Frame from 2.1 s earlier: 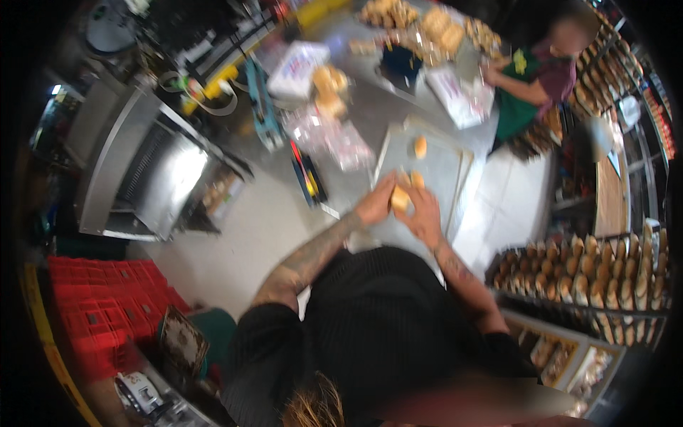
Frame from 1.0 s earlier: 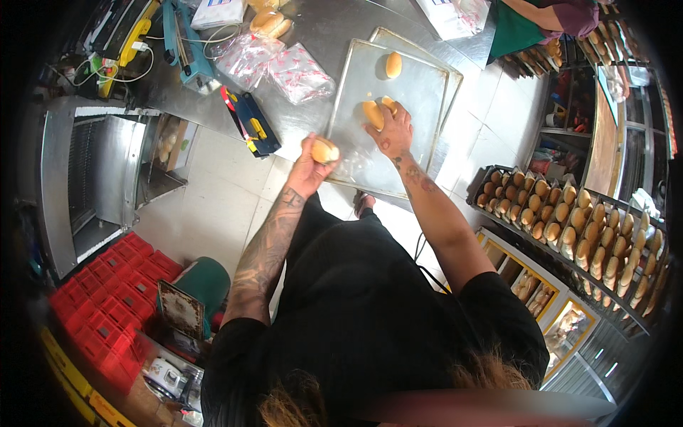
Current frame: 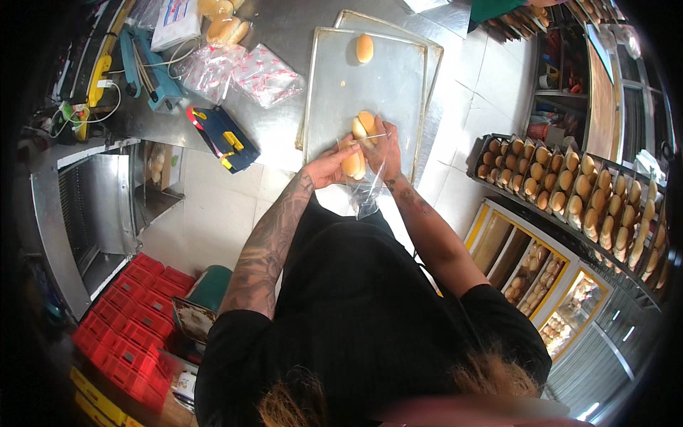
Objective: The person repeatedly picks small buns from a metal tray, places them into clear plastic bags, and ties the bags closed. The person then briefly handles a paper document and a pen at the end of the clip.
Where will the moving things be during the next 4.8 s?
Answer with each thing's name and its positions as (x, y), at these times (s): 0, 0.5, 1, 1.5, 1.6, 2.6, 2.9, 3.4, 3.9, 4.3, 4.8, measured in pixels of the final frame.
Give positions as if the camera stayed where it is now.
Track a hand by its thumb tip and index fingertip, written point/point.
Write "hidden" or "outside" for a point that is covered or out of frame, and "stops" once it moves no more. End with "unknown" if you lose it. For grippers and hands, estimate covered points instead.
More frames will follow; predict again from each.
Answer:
clear plastic bag of buns: (355, 167) (324, 121) (326, 135) (320, 143) (312, 139) (256, 123) (271, 110) (339, 133) (345, 142) (349, 153) (341, 152)
pair of small buns: (364, 126) (370, 138) (342, 130) (317, 129) (309, 124) (251, 107) (264, 95) (333, 111) (337, 130) hidden hidden
small oval bun: (364, 48) (364, 48) (364, 48) (364, 48) (364, 48) (368, 53) (359, 133) (374, 140) (358, 131) hidden hidden
left hand: (352, 140)/(355, 138) (302, 105)/(315, 108) (318, 118)/(335, 112) (291, 127)/(328, 122) (287, 127)/(324, 120) (220, 126)/(253, 104) (231, 114)/(265, 89) (313, 121)/(338, 102) (324, 135)/(347, 126) (335, 140)/(319, 124) (336, 127)/(334, 128)
right hand: (360, 141)/(379, 116) (378, 142)/(386, 109) (351, 157)/(354, 117) (342, 151)/(337, 131) (338, 151)/(333, 132) (364, 61)/(374, 51) (370, 152)/(377, 101) (389, 167)/(387, 121) (374, 146)/(373, 127) (353, 135)/(354, 123) (352, 149)/(359, 127)

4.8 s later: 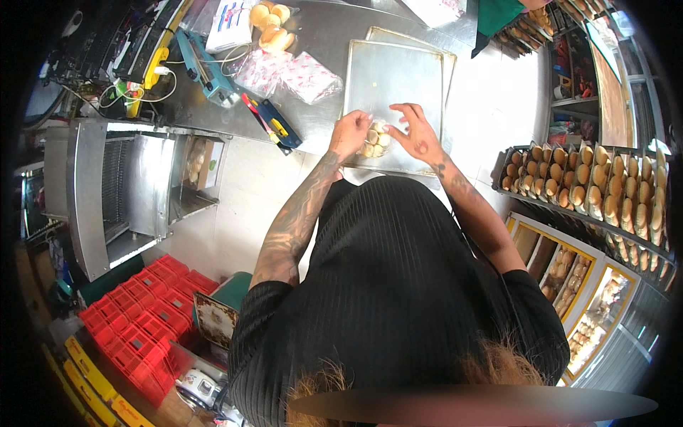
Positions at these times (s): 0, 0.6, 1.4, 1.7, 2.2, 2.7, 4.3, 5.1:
clear plastic bag of buns: (375, 140) (353, 110) (381, 136) (346, 103) (287, 159) (289, 169) (298, 163) (319, 134)
left hand: (370, 118)/(368, 121) (351, 92)/(350, 98) (420, 143)/(414, 134) (346, 130)/(326, 96) (294, 208)/(241, 193) (278, 206)/(237, 189) (295, 145)/(297, 147) (290, 125)/(286, 113)
right hand: (384, 135)/(389, 119) (386, 122)/(387, 103) (403, 159)/(385, 127) (363, 106)/(342, 95) (269, 124)/(260, 150) (251, 138)/(249, 152) (303, 134)/(306, 135) (300, 98)/(299, 95)

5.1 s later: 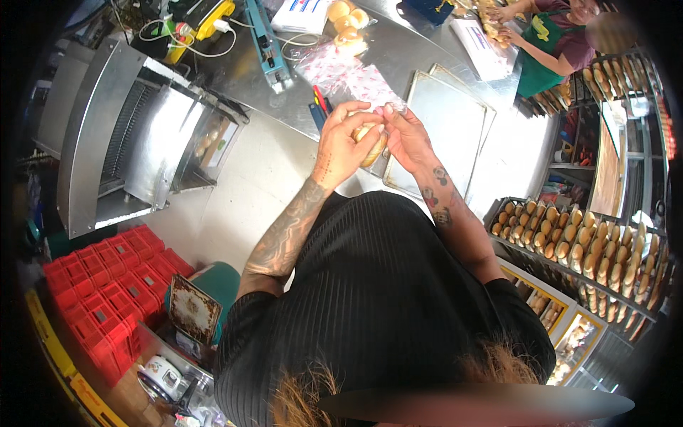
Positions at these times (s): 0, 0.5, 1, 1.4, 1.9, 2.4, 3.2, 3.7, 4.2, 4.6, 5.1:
clear plastic bag of buns: (370, 143) (387, 143) (388, 76) (378, 34) stops
white clipboard with papers: hidden hidden hidden hidden hidden hidden hidden hidden hidden (497, 61) (417, 164)
black and yellow pen: hidden hidden hidden hidden hidden hidden hidden hidden hidden (566, 146) (452, 162)
printed paper form: hidden hidden hidden hidden hidden hidden hidden hidden hidden (506, 48) (423, 162)
left hand: (378, 130)/(377, 117) (399, 137)/(397, 137) (419, 287)/(421, 279) (427, 273)/(419, 269) (402, 240)/(403, 233) (371, 232)/(370, 229) (389, 144)/(394, 139) (393, 170)/(399, 161) (423, 161)/(427, 153) (388, 51)/(416, 53) (418, 156)/(415, 151)
right hand: (388, 107)/(384, 103) (396, 152)/(392, 137) (426, 115)/(416, 102) (429, 107)/(416, 88) unknown

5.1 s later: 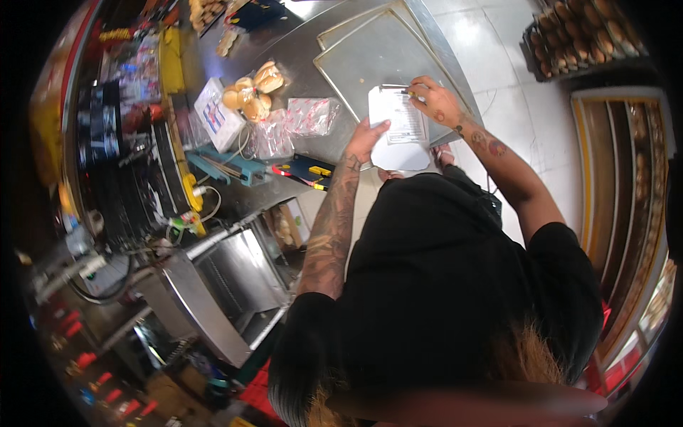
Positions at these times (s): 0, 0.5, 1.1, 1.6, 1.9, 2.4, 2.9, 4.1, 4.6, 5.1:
white clipboard with papers: (398, 127) (404, 140) stops
black and yellow pen: (416, 96) (410, 117) (409, 116) (428, 167) (428, 163) (427, 125) (439, 112) (452, 105) (439, 124) (432, 122)
printed paper form: (401, 118) (406, 137) (412, 145) (411, 158) (408, 149) (412, 150) (410, 137) (418, 146) (418, 148) (413, 150)
left hand: (391, 121)/(389, 115) (398, 139)/(378, 127) (411, 151)/(394, 142) (401, 150)/(392, 147) (399, 150)/(395, 149) (393, 131)/(386, 129) (410, 136)/(387, 125) (411, 135)/(402, 121) (407, 139)/(395, 124) (403, 134)/(393, 123)
right hand: (413, 100)/(410, 89) (419, 116)/(417, 109) (417, 113)/(412, 105) (433, 168)/(423, 158) (433, 164)/(423, 154) (423, 136)/(427, 127) (432, 122)/(435, 117) (438, 111)/(439, 105) (433, 128)/(428, 115) (422, 132)/(420, 132)

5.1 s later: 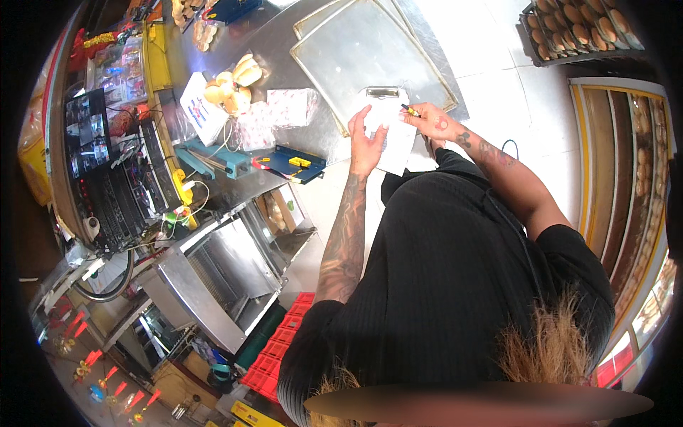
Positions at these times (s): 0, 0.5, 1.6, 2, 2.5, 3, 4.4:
white clipboard with papers: (384, 125) (385, 124) (390, 125) (394, 125) (398, 126) (368, 102) (301, 186)
black and yellow pen: (412, 111) (393, 96) (383, 103) (388, 106) (421, 103) (445, 48) (394, 244)
printed paper form: (393, 140) (389, 123) (394, 125) (393, 120) (385, 122) (342, 96) (294, 167)
left hand: (382, 123)/(371, 112) (372, 114)/(366, 113) (379, 117)/(372, 116) (375, 105)/(362, 100) (379, 129)/(367, 126) (342, 105)/(336, 91) (315, 210)/(303, 169)
right hand: (401, 121)/(400, 120) (395, 100)/(392, 94) (392, 99)/(386, 87) (395, 99)/(389, 91) (420, 112)/(427, 106) (455, 24)/(417, 42) (296, 209)/(306, 201)

